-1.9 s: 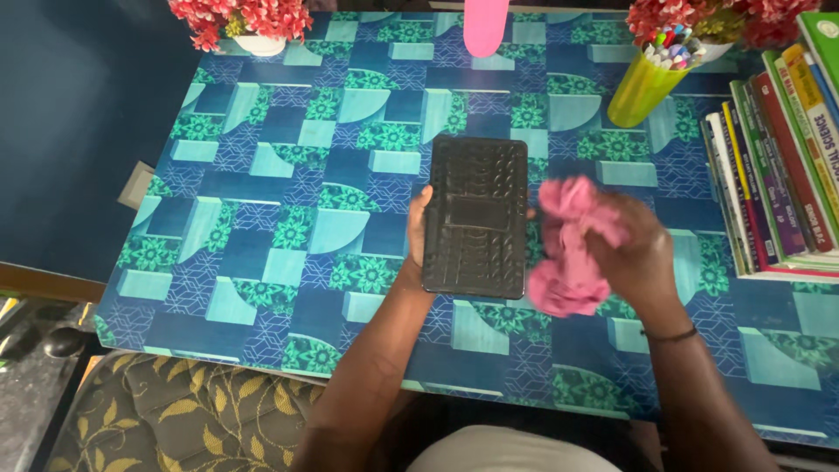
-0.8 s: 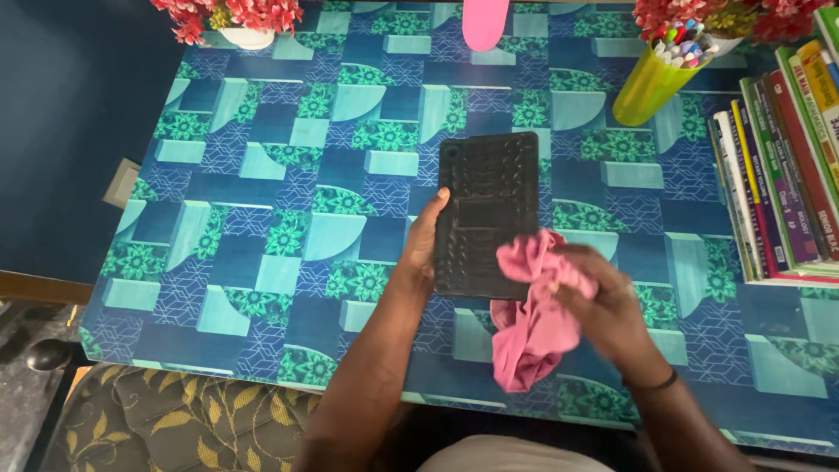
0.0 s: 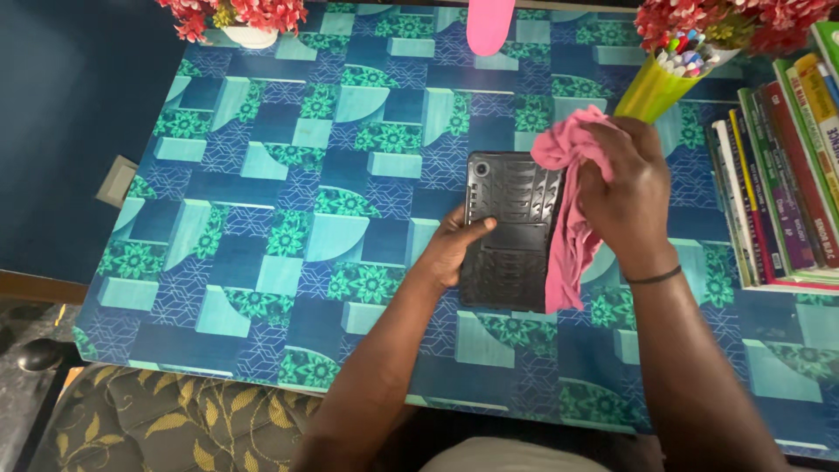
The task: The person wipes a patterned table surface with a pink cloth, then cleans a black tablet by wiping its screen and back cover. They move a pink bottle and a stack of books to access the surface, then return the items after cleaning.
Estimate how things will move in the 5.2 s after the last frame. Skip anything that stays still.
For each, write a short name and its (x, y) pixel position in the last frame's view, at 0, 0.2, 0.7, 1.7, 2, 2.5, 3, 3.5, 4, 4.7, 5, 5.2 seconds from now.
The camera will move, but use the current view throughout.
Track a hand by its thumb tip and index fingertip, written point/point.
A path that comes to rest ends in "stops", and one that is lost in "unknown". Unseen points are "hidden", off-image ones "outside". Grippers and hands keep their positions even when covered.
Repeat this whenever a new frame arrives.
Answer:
black tablet: (511, 232) (512, 236) (513, 249) (485, 201) (480, 198) (466, 192) (477, 199) (483, 166) (540, 170) (511, 171) (505, 174) (502, 175)
pink cloth: (572, 197) (561, 223) (505, 225) (560, 298) (519, 321) (583, 307) (676, 354) stops
left hand: (492, 223)/(501, 203) (498, 228)/(506, 212) (496, 227)/(503, 213) (464, 201)/(471, 181) (456, 198)/(454, 173) (441, 191)/(441, 171) (460, 192)/(459, 175) (506, 178)/(487, 150) (481, 169)/(477, 155) (469, 178)/(471, 163) (465, 180)/(463, 164) (464, 178)/(462, 165)
right hand: (594, 161)/(588, 126) (552, 153)/(534, 124) (477, 182)/(457, 158) (560, 284)/(577, 255) (519, 292)/(521, 284) (577, 323)/(554, 290) (519, 329)/(528, 259) (504, 260)/(512, 219) (578, 214)/(570, 195) (539, 225)/(536, 207) (542, 233)/(539, 202) (527, 247)/(538, 195)

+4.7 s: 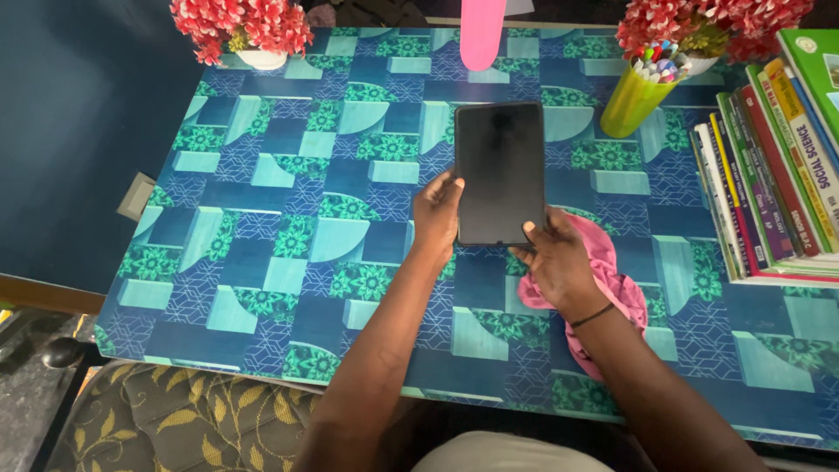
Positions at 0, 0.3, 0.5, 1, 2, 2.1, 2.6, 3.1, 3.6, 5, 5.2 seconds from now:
black tablet: (501, 173) (496, 176) (493, 178) (494, 180) (486, 176) (486, 177) (485, 176) (484, 175) (485, 173) (482, 169) (484, 166)
left hand: (462, 181)/(464, 167) (459, 184)/(457, 169) (458, 182)/(457, 171) (460, 178)/(458, 171) (450, 180)/(445, 172) (450, 181)/(445, 173) (449, 179)/(446, 172) (448, 177)/(446, 171) (448, 176)/(446, 170) (445, 169)/(442, 165) (447, 166)/(443, 162)
right hand: (529, 223)/(526, 207) (531, 230)/(528, 202) (518, 245)/(527, 196) (516, 245)/(526, 201) (505, 237)/(526, 197) (504, 237)/(524, 197) (503, 236)/(522, 200) (502, 234)/(520, 202) (502, 232)/(520, 200) (501, 223)/(515, 191) (506, 217)/(514, 183)

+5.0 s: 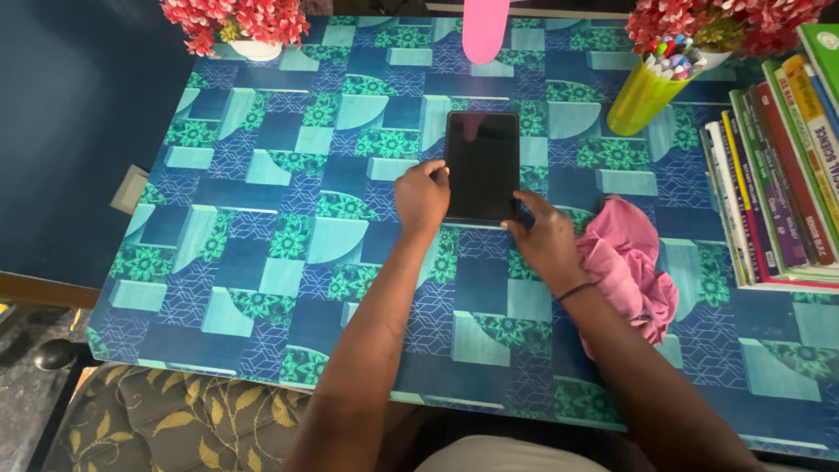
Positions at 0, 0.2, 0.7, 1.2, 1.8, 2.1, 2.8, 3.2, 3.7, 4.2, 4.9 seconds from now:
right hand: (502, 223)/(517, 190) (507, 217)/(516, 182) (504, 205)/(515, 171) (512, 202)/(517, 176) (519, 201)/(518, 177) stops

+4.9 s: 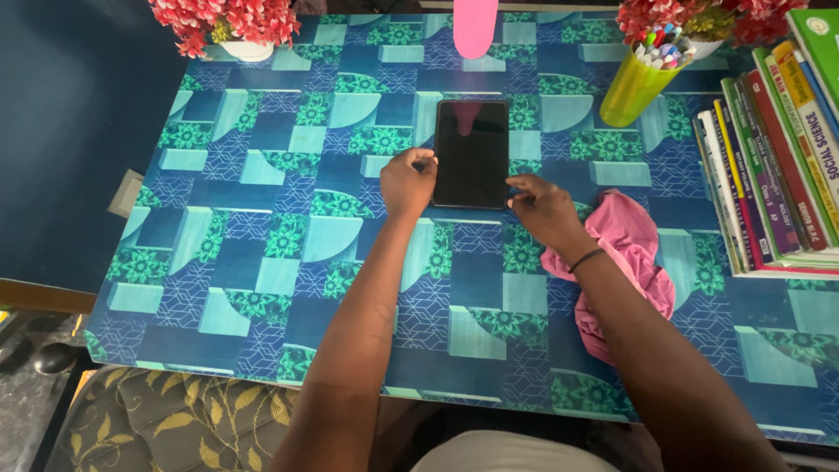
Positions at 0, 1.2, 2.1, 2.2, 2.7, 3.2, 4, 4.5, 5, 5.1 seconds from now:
right hand: (511, 203)/(511, 179) (515, 198)/(511, 178) (518, 199)/(511, 180) (519, 200)/(511, 179) (515, 200)/(510, 176) (499, 207)/(509, 173) (496, 197)/(504, 164) stops

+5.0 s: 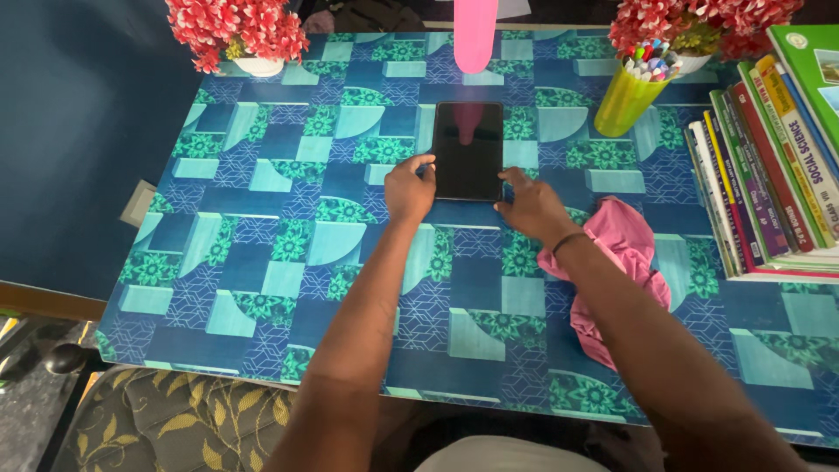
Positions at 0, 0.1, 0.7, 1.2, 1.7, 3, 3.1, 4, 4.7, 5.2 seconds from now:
pink cloth: (612, 273) (612, 273) (612, 273) (612, 273) (583, 275) (558, 233) (565, 255) (648, 337) outside outside
left hand: (431, 164)/(430, 156) (432, 165)/(430, 157) (431, 162)/(428, 154) (430, 166)/(427, 156) (429, 166)/(426, 157) (429, 167)/(427, 159) (427, 167)/(425, 158) (494, 179)/(499, 159) outside (836, 165)/outside
right hand: (497, 205)/(505, 172) (500, 206)/(505, 174) (502, 198)/(507, 161) (572, 271)/(582, 215) (555, 288)/(555, 245) (539, 249)/(536, 229) (545, 270)/(542, 238) (633, 355)/(622, 325) outside outside

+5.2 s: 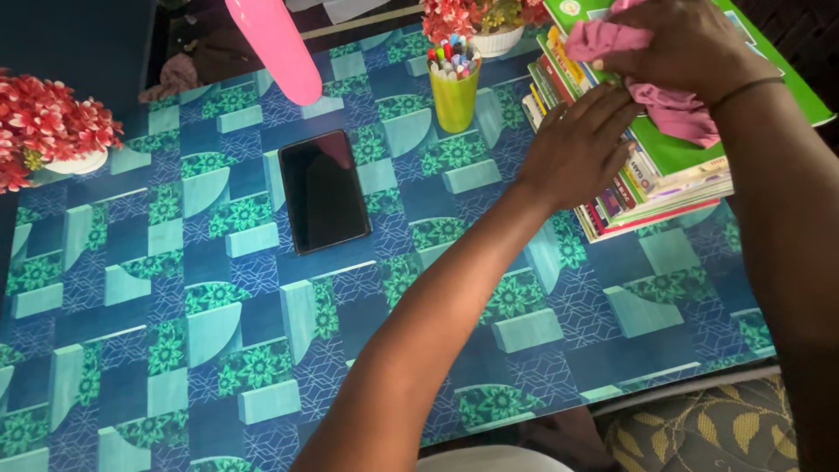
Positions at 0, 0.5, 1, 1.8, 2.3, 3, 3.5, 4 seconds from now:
pink cloth: (652, 79) (681, 103) (636, 71) (663, 45) (710, 62) (708, 134) (724, 143) (719, 176)
right hand: (609, 63)/(620, 24) (659, 97)/(671, 78) (599, 43)/(606, 28) outside/(639, 8) (716, 31)/(724, 41) (683, 144)/(698, 123) (706, 155)/(726, 137) (709, 190)/(732, 174)

